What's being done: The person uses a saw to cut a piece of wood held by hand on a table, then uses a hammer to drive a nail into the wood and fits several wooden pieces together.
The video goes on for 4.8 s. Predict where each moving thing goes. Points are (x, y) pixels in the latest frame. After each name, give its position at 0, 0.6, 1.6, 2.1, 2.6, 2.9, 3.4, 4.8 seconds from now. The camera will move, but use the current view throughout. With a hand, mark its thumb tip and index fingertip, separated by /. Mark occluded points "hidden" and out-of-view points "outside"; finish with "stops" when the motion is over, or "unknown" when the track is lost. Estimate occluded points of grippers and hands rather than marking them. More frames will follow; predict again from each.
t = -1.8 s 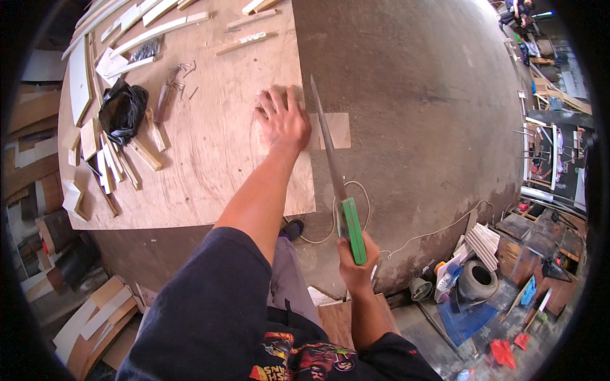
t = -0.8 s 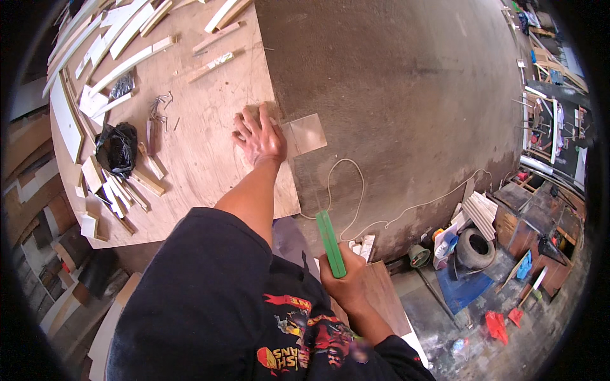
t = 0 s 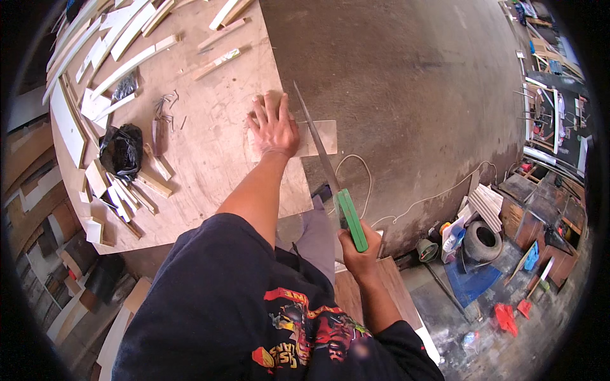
hand saw with green handle: (333, 179) (327, 180) (328, 183) (328, 182) (330, 185) (331, 187) (329, 183) (310, 147)
right hand: (341, 230)/(347, 233) (334, 231)/(342, 236) (338, 234)/(346, 238) (339, 234)/(347, 240) (340, 235)/(349, 243) (340, 236)/(348, 243) (339, 237)/(346, 241) (327, 212)/(331, 213)

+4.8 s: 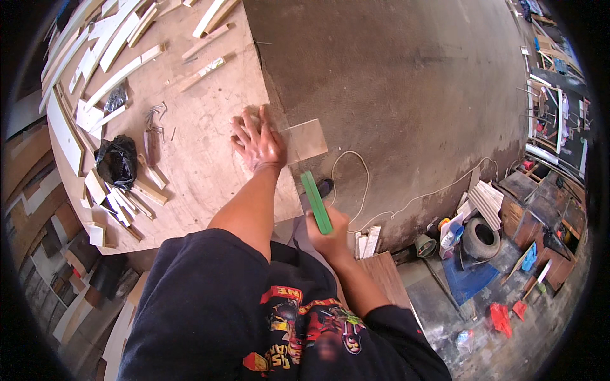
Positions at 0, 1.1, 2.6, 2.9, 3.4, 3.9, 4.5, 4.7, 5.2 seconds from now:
hand saw with green handle: (296, 157) (305, 173) (291, 144) (293, 143) (303, 177) (297, 149) (295, 143) (305, 177) (297, 145)
right hand: (314, 222)/(317, 223) (314, 221)/(316, 218) (304, 202)/(308, 204) (306, 202)/(310, 202) (312, 219)/(316, 220) (310, 208)/(314, 208) (310, 203)/(311, 201) (314, 220)/(316, 217) (310, 202)/(315, 204)

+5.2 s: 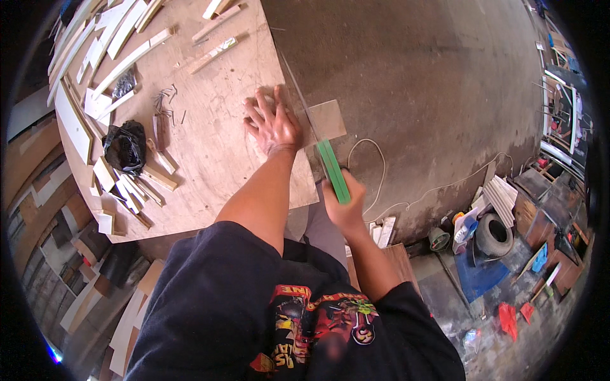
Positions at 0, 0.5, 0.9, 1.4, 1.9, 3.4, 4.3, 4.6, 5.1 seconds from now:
hand saw with green handle: (315, 130) (322, 162) (312, 133) (319, 153) (354, 170) (228, 130) (206, 112) stops
flat rectangular wooden board: (300, 128) (300, 131) (298, 130) (297, 130) (287, 134) (203, 153) (188, 190) (182, 181) (159, 188)
folded reddish-brown sandpaper: (159, 130) (159, 130) (159, 130) (159, 130) (159, 130) (159, 130) (159, 130) (160, 130) (162, 154)
left hand: (285, 115)/(278, 90) (284, 113)/(277, 89) (287, 115)/(278, 90) (285, 115)/(276, 90) (282, 113)/(272, 90) (201, 155)/(206, 141) (196, 190)/(173, 186) (176, 182)/(177, 180) (165, 196)/(158, 189)
right hand: (327, 190)/(333, 192) (333, 209)/(338, 210) (324, 193)/(328, 192) (329, 202)/(331, 201) (351, 215)/(355, 218) (262, 182)/(260, 178) (185, 179)/(176, 167) (172, 148)/(167, 141) (160, 159)/(172, 152)

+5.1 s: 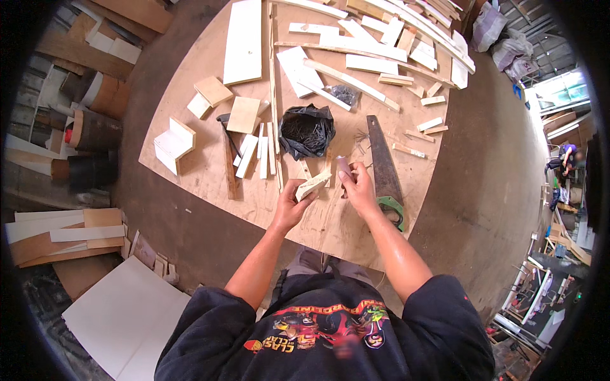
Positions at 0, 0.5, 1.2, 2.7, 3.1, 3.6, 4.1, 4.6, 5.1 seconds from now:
flat rectangular wooden board: (314, 185) (287, 224) (218, 293) (138, 262) (138, 256) (133, 264) (144, 264) (150, 252) (141, 252)
folded reddish-brown sandpaper: (344, 169) (304, 226) (208, 298) (116, 266) (115, 255) (113, 266) (114, 260) (115, 252) (119, 258)
left hand: (315, 195)/(308, 184) (290, 248)/(294, 212) (227, 302)/(217, 281) (140, 268)/(133, 244) (141, 266)/(135, 239) (138, 276)/(131, 245) (139, 271)/(133, 239) (147, 260)/(141, 234) (148, 266)/(141, 238)
right hand: (340, 170)/(345, 173) (303, 231)/(297, 217) (216, 301)/(209, 295) (122, 265)/(117, 258) (122, 255)/(118, 247) (121, 264)/(116, 258) (122, 262)/(116, 255) (125, 261)/(118, 255) (126, 265)/(123, 258)

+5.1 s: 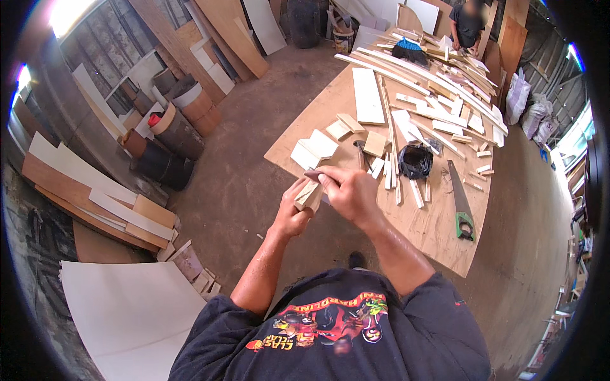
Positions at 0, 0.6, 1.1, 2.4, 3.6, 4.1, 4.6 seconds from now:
flat rectangular wooden board: (310, 195) (312, 201) (318, 197) (320, 184) (322, 196) (326, 196) (328, 200)
folded reddish-brown sandpaper: (314, 175) (301, 201) (328, 162) (322, 163) (330, 162) (337, 157) (337, 171)
left hand: (310, 210)/(317, 182) (312, 216)/(320, 185) (313, 209)/(319, 181) (323, 197)/(330, 168) (315, 202)/(319, 177) (313, 201)/(321, 174) (316, 197)/(336, 171)
right hand: (318, 184)/(311, 181) (324, 190)/(318, 184) (334, 173)/(332, 163) (329, 172)/(322, 165) (331, 173)/(326, 166) (343, 166)/(340, 158) (358, 167)/(352, 159)

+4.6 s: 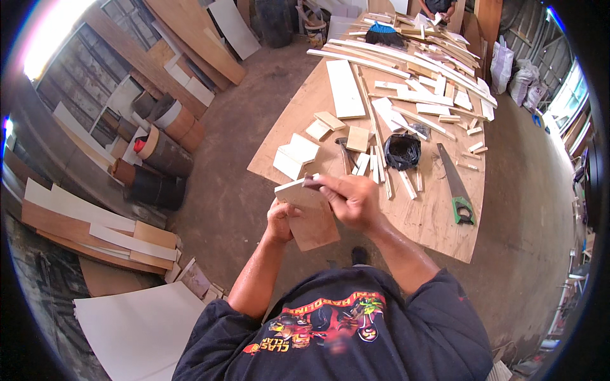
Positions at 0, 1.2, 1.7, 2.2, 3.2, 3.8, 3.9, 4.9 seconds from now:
flat rectangular wooden board: (309, 213) (313, 207) (311, 201) (313, 201) (316, 216) (314, 209) (313, 207) (277, 237)
folded reddish-brown sandpaper: (313, 184) (313, 171) (313, 190) (313, 197) (322, 187) (325, 169) (329, 164) (287, 202)
left hand: (294, 214)/(314, 181) (309, 202)/(308, 186) (310, 214)/(318, 188) (310, 210)/(319, 178) (310, 201)/(312, 188) (316, 199)/(314, 189) (317, 198)/(315, 190) (256, 212)/(276, 212)
right hand: (334, 176)/(327, 169) (317, 181)/(311, 172) (316, 188)/(310, 183) (318, 201)/(312, 196) (332, 184)/(323, 178) (331, 176)/(325, 168) (332, 171)/(324, 163) (291, 204)/(302, 221)

